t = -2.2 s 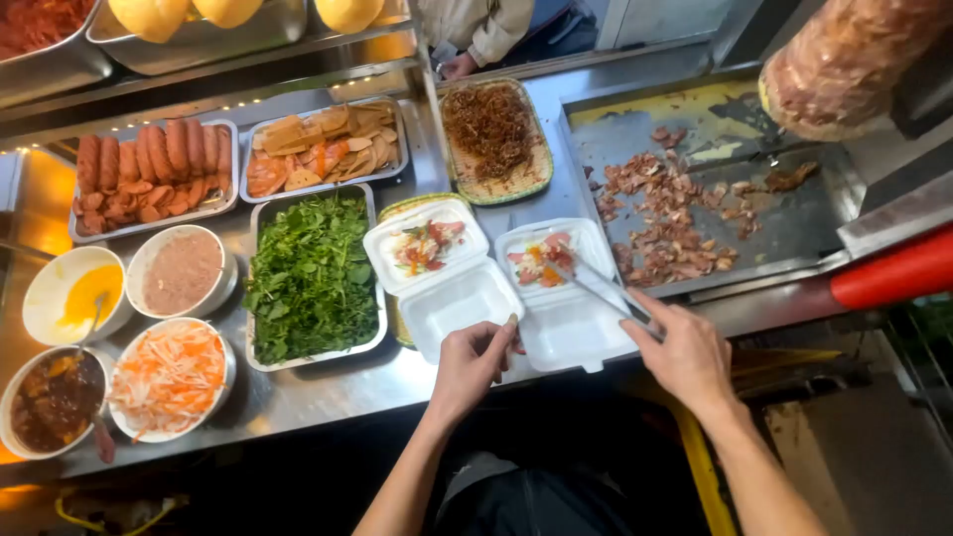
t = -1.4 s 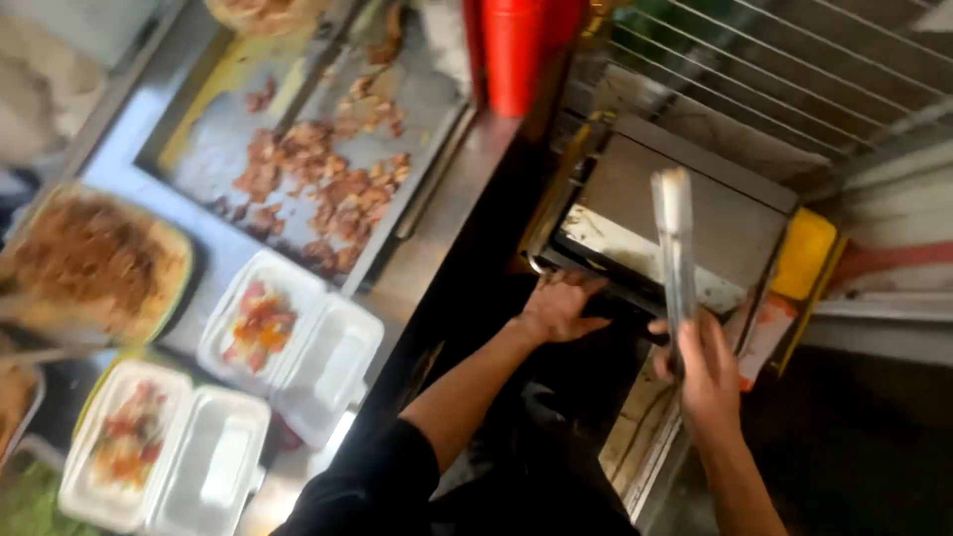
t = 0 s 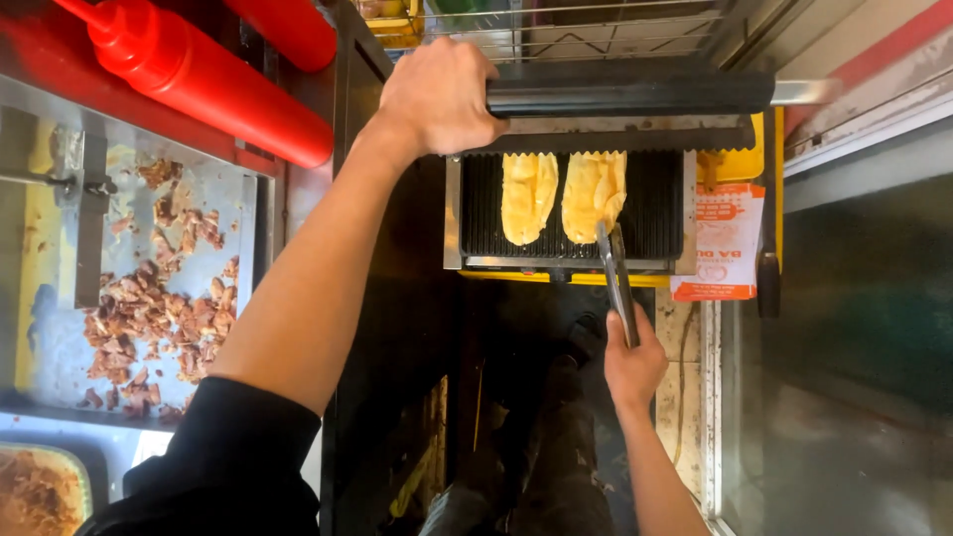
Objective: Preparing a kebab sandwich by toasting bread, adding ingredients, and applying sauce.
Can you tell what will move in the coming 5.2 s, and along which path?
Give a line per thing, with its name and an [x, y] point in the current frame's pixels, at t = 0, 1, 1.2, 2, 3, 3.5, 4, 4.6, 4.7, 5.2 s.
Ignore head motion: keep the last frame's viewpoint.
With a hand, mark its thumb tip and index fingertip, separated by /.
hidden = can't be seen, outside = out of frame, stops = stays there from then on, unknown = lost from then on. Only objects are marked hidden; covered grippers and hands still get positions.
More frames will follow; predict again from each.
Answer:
metal tongs: [616, 283] [621, 365] [588, 361] [564, 356] [523, 264] [501, 290] [460, 341] outside outside outside
sandwich press lid with black handle: [596, 112] [576, 190] [573, 188] [576, 191] [595, 116] [581, 178] [556, 169] hidden hidden hidden
flat toasted bread roll: [529, 195] hidden hidden hidden [508, 217] [410, 284] [189, 435] outside outside outside
flat toasted bread roll: [594, 195] hidden hidden hidden [571, 222] hidden hidden hidden hidden hidden
white foam clamshell box: [220, 502] [220, 502] [220, 502] [220, 502] [220, 502] [220, 502] [220, 502] [220, 502] [220, 502] [230, 523]
left hand: [508, 126]/[471, 120] [505, 312]/[502, 299] [505, 310]/[502, 295] [521, 315]/[508, 297] [481, 144]/[473, 142] [503, 301]/[496, 288] [490, 342]/[484, 330] outside outside outside
right hand: [615, 316]/[633, 304] [624, 391]/[623, 383] [595, 362]/[577, 370] [569, 342]/[550, 348] [522, 292]/[518, 290] unknown

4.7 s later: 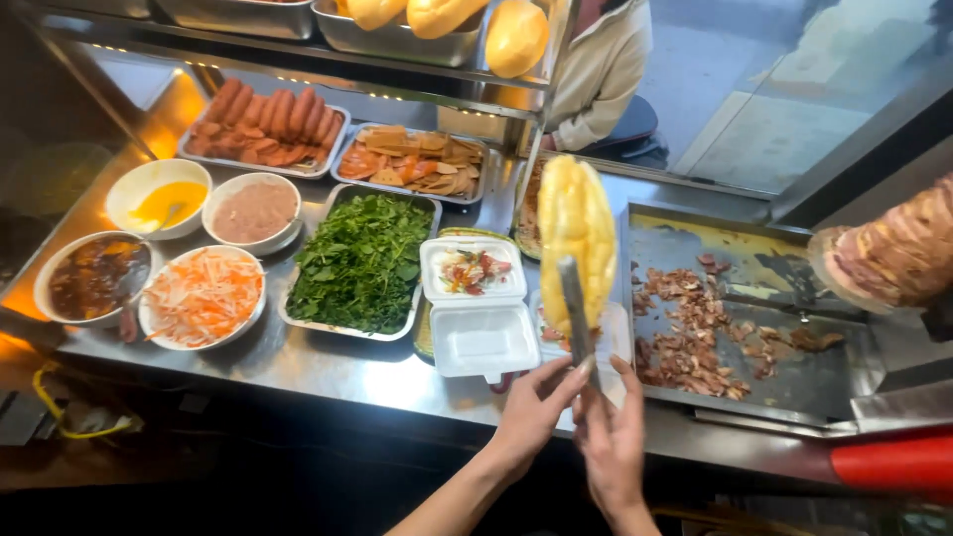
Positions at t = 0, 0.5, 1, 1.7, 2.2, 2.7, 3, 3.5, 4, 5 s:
metal tongs: [579, 335] [473, 342] [472, 353] [443, 315] [424, 310] [404, 303] [389, 328] [498, 337] [525, 319] [539, 293]
flat toasted bread roll: [576, 246] [474, 250] [468, 274] [428, 246] [422, 245] [420, 241] [417, 254] [574, 304] [621, 333] [589, 302]
red-handled scissors: [503, 381] [503, 381] [503, 381] [503, 381] [503, 381] [519, 410] [556, 484] [761, 398] [753, 391] [648, 422]
left hand: [588, 374]/[592, 359] [482, 360]/[490, 371] [485, 380]/[466, 365] [459, 325]/[445, 327] [431, 327]/[425, 321] [403, 329]/[408, 321] [391, 349]/[402, 349] [488, 347]/[494, 361] [510, 324]/[518, 336] [538, 294]/[520, 327]
right hand: [596, 394]/[614, 364] [621, 327]/[615, 321] [600, 291]/[597, 297] [554, 391]/[551, 406] [505, 418]/[522, 420] [497, 461]/[529, 418] [575, 525]/[553, 528] [775, 404]/[747, 421] [796, 426]/[736, 393] [655, 456]/[627, 419]

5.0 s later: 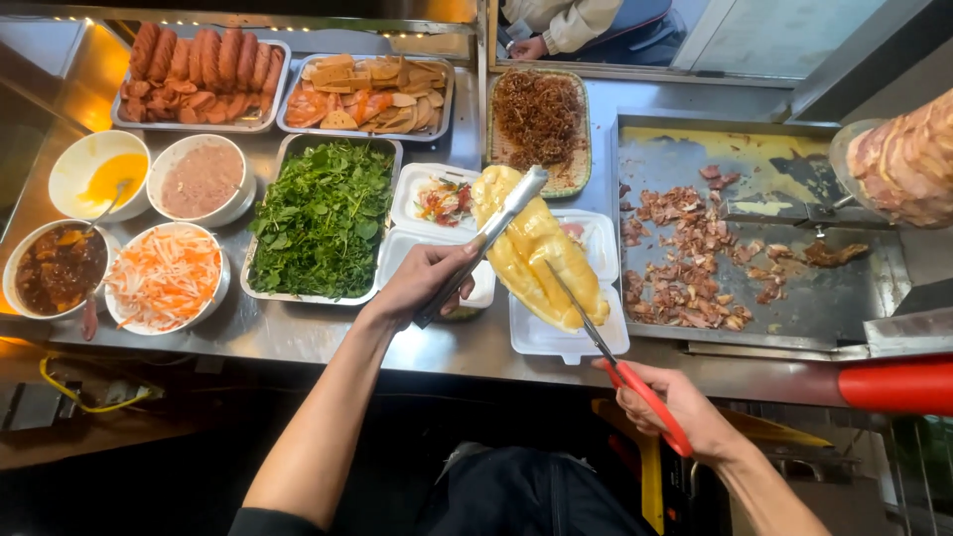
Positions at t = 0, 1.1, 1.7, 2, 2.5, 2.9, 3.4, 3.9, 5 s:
metal tongs: [479, 246] [468, 241] [488, 337] [499, 336] [497, 335] [495, 339] [504, 342] [512, 340] [528, 334]
flat toasted bread roll: [536, 250] [504, 240] [522, 322] [536, 327] [529, 318] [521, 320] [528, 321] [529, 315] [536, 310]
red-handled scissors: [614, 363] [617, 391] [590, 385] [601, 390] [584, 399] [585, 389] [591, 402] [590, 411] [584, 387]
left hand: [478, 247]/[463, 285] [468, 253]/[481, 271] [487, 332]/[497, 358] [499, 329]/[500, 364] [498, 325]/[504, 359] [492, 335]/[503, 356] [505, 336]/[514, 368] [514, 329]/[520, 362] [529, 325]/[533, 364]
right hand: [616, 400]/[593, 362] [612, 408]/[604, 425] [584, 398]/[571, 403] [593, 410]/[576, 410] [584, 411]/[558, 412] [581, 406]/[567, 411] [589, 415]/[569, 420] [595, 424]/[565, 422] [586, 410]/[560, 412]

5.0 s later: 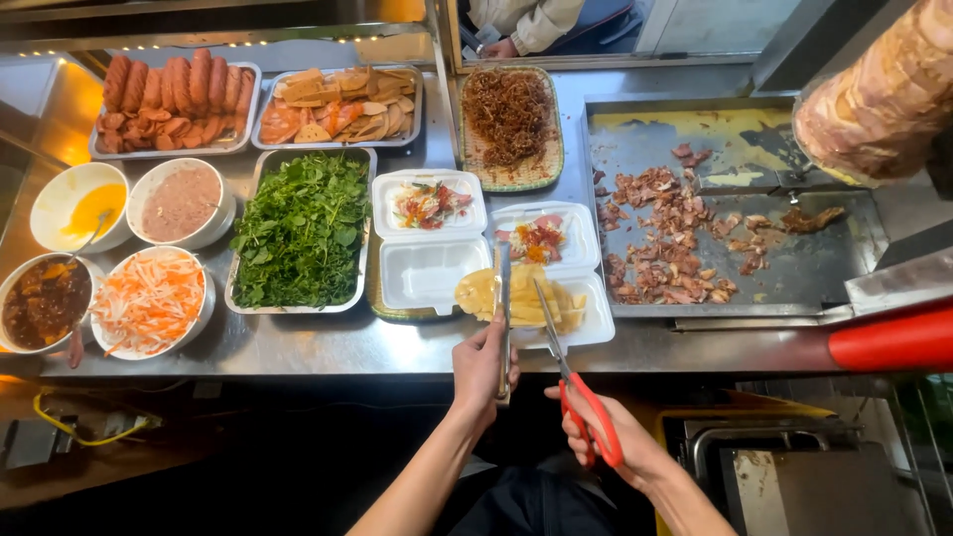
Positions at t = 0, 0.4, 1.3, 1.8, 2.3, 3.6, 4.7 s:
metal tongs: [503, 320] [491, 336] [545, 311] [544, 312] [511, 320] [516, 341] [479, 313]
flat toasted bread roll: [509, 296] [495, 310] [538, 291] [538, 279] [532, 284] [541, 308] [530, 303]
red-handled scissors: [566, 369] [548, 367] [589, 379] [582, 370] [576, 375] [583, 355] [593, 356]
left hand: [503, 312]/[511, 350] [492, 326]/[503, 358] [540, 304]/[550, 343] [546, 323]/[562, 364] [511, 312]/[527, 350] [513, 336]/[526, 351] [479, 306]/[489, 321]
right hand: [568, 390]/[545, 397] [549, 376]/[530, 391] [588, 394]/[563, 394] [577, 389]/[571, 400] [578, 391]/[555, 383] [581, 367]/[565, 379] [602, 371]/[611, 394]

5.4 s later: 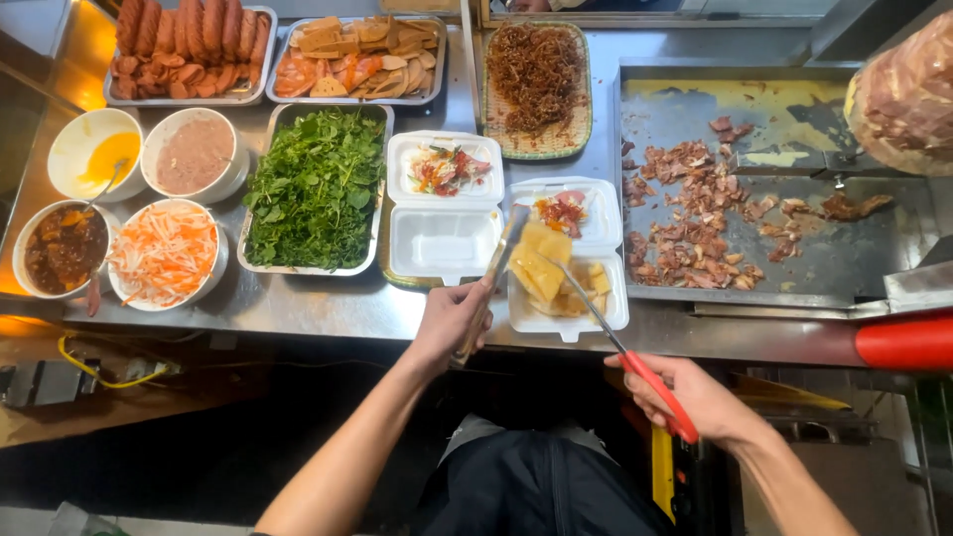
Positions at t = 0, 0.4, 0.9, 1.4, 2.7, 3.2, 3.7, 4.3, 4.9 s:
metal tongs: [490, 283] [522, 312] [500, 330] [498, 327] [539, 335] [549, 332] [540, 325] [536, 337] [513, 338]
flat toasted bread roll: [539, 259] [555, 265] [531, 282] [522, 276] [562, 289] [563, 287] [554, 279] [553, 287] [579, 291]
red-handled scissors: [622, 351] [600, 352] [574, 363] [588, 378] [599, 367] [593, 356] [589, 356] [580, 342] [611, 353]
left hand: [494, 276]/[498, 304] [518, 305]/[532, 336] [499, 320]/[514, 351] [499, 320]/[511, 358] [541, 323]/[546, 359] [551, 321]/[556, 358] [541, 316]/[550, 356] [538, 326]/[546, 369] [518, 332]/[532, 362]
right hand: [624, 385]/[606, 373] [594, 374]/[574, 365] [565, 384]/[548, 378] [588, 395]/[561, 391] [604, 386]/[577, 380] [592, 374]/[570, 373] [593, 375]/[567, 375] [579, 361]/[559, 367] [611, 375]/[587, 374]

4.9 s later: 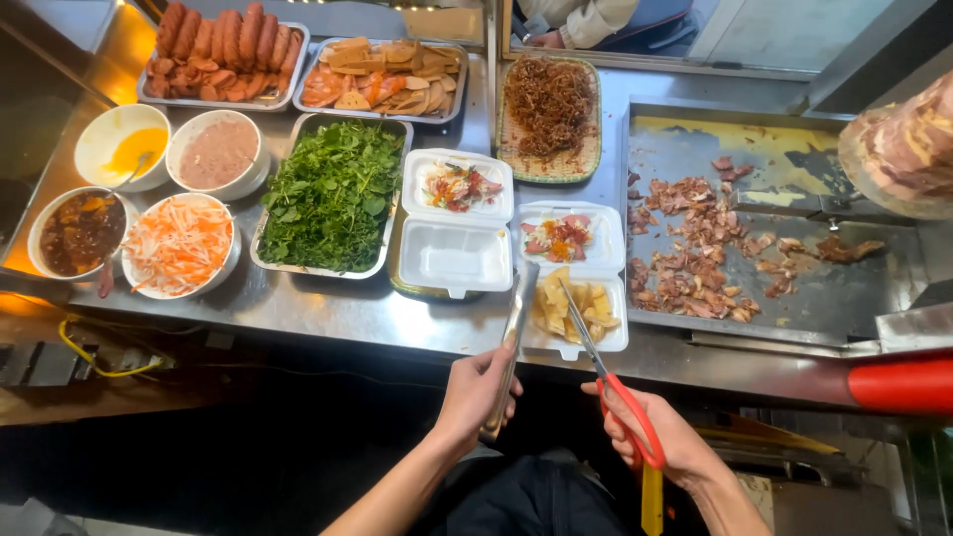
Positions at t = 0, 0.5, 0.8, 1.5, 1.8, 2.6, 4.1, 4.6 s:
metal tongs: [509, 347] [503, 391] [502, 383] [480, 343] [563, 296] hidden hidden [785, 387]
sandwich press lid with black handle: [782, 499] [782, 499] [782, 499] [782, 499] [782, 499] outside outside hidden
red-handled scissors: [603, 372] [587, 362] [589, 366] [691, 322] [701, 280] [709, 299] stops
left hand: [515, 341]/[526, 372] [507, 376]/[518, 405] [510, 366]/[498, 406] [474, 353]/[451, 363] [561, 310]/[572, 318] outside [656, 531]/[677, 520] [750, 406]/[780, 419]
right hand: [603, 391]/[579, 390] [593, 379]/[572, 387] [589, 381]/[587, 398] [682, 346]/[709, 347] [712, 316]/[715, 308] unknown

